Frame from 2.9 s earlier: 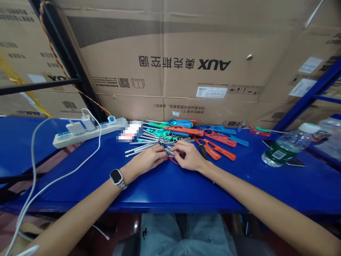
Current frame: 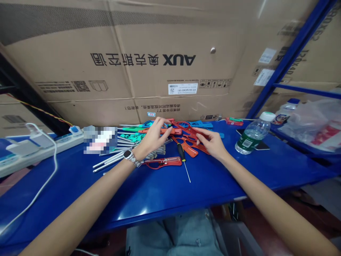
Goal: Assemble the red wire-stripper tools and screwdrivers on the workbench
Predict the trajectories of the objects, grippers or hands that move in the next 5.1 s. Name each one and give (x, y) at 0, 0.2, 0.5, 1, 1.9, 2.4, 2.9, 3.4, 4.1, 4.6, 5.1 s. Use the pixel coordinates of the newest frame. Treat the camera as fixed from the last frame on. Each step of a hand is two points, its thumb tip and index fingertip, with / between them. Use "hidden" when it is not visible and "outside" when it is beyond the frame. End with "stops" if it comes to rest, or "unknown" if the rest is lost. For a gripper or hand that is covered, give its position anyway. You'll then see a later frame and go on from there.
red lighter body with long metal tube: (167, 162) (167, 162) (167, 162) (167, 162) (167, 162) (167, 162) (167, 162) (167, 162) (164, 164) (164, 165) (159, 166)
red plastic casing half: (191, 135) (174, 145) (163, 154) (158, 159) (169, 147) (177, 149) stops
green plastic trigger: hidden hidden hidden hidden (136, 139) (142, 132) (155, 150) (156, 153) (155, 164) (158, 165) (159, 163)
left hand: (172, 128)/(171, 126) (161, 137)/(161, 138) (153, 154)/(155, 156) (148, 161)/(150, 155) (140, 140)/(140, 136) (145, 133)/(146, 131) (159, 144)/(149, 151) (152, 153)/(157, 152) (151, 162)/(155, 165) (154, 162)/(156, 164) (154, 163)/(156, 163)
right hand: (197, 134)/(191, 128) (185, 147)/(176, 142) (171, 153)/(165, 147) (167, 162)/(163, 154) (174, 144)/(174, 142) (159, 145)/(159, 145) (157, 147)/(158, 150) (157, 148)/(160, 153) (165, 161)/(167, 157) (165, 161)/(167, 160) (158, 165)/(161, 165)

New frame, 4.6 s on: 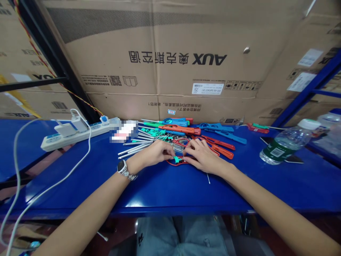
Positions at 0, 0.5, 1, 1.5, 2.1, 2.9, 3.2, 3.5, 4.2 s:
red lighter body with long metal tube: (181, 161) (176, 161) (176, 162) (175, 161) stops
left hand: (173, 157)/(175, 159) (173, 158)/(175, 158) (171, 164)/(171, 166) (171, 164)/(171, 168) (171, 163)/(171, 167) (169, 162)/(171, 163) (165, 160)/(170, 158) (168, 156)/(171, 158) (170, 153)/(169, 156)
right hand: (183, 158)/(185, 157) (176, 161)/(179, 161) (178, 162)/(179, 162) (177, 159)/(177, 161) (177, 157)/(177, 159) stops

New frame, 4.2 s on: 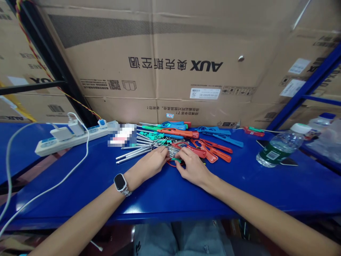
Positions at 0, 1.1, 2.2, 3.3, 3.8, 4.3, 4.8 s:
left hand: (169, 157)/(168, 160) (170, 156)/(169, 159) (169, 158)/(172, 160) (170, 158)/(172, 160) (173, 159)/(172, 160) (172, 165)/(174, 168) (172, 165)/(174, 168)

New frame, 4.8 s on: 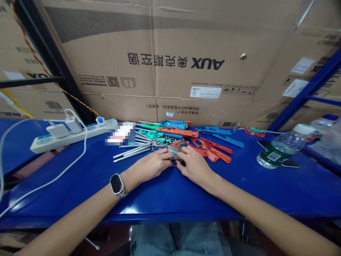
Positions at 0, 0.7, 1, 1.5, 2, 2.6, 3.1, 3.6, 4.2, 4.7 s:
red plastic casing half: (198, 150) (198, 150) (198, 150) (198, 150) (198, 150) (188, 142) (183, 149) (179, 157) (181, 161) (180, 160)
left hand: (170, 164)/(173, 168) (169, 161)/(175, 158) (171, 160)/(173, 160) (163, 166)/(173, 161) (161, 164)/(171, 161) (167, 144)/(175, 138) (171, 153)/(175, 142) (169, 158)/(165, 156) (163, 168)/(161, 159) (159, 162)/(161, 162)
right hand: (178, 160)/(177, 162) (179, 163)/(174, 161) (179, 162)/(174, 157) (178, 163)/(176, 161) (177, 163)/(175, 160) (188, 144)/(182, 136) (177, 160)/(174, 144) (178, 164)/(174, 152) (180, 168)/(177, 159) (177, 169)/(174, 159)

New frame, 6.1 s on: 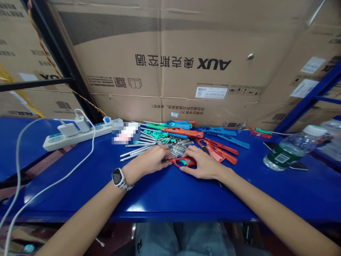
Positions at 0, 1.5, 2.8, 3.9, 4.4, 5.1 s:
red lighter body with long metal tube: (183, 163) (182, 162) (178, 158) (177, 149) (170, 153) (161, 153)
red plastic casing half: (185, 161) (183, 160) (179, 156) (177, 148) (171, 153) (162, 152)
green plastic trigger: (183, 163) hidden hidden (176, 157) (169, 155) hidden
left hand: (170, 162)/(170, 162) (178, 162)/(178, 161) (174, 159)/(175, 157) (172, 134)/(174, 140) (169, 130)/(176, 139) (181, 139)/(173, 149)
right hand: (180, 168)/(185, 163) (179, 165)/(186, 165) (182, 160)/(183, 160) (177, 152)/(177, 160) (169, 150)/(169, 158) (183, 138)/(181, 145)

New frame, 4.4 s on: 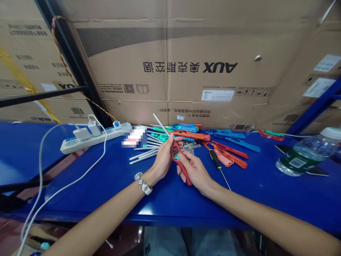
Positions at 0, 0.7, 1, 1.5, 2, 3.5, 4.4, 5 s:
red lighter body with long metal tube: (178, 156) (170, 157) (180, 154) (179, 154) (173, 152) (162, 151) (172, 156) (172, 159)
red plastic casing half: (180, 156) (171, 155) (180, 152) (180, 153) hidden hidden hidden (172, 158)
small green plastic collar: hidden hidden hidden hidden hidden (194, 142) (185, 149) (177, 154)
left hand: (177, 133)/(183, 142) (189, 142)/(181, 152) (188, 154)/(184, 160) (186, 155)/(187, 161) (178, 154)/(174, 156) (169, 150)/(164, 156) (179, 157)/(174, 162) (174, 160)/(178, 151)
right hand: (177, 153)/(177, 161) (191, 142)/(189, 148) (187, 142)/(187, 146) (185, 146)/(187, 150) (184, 154)/(183, 152) (191, 138)/(191, 145) (186, 151)/(187, 149) (179, 154)/(181, 152)

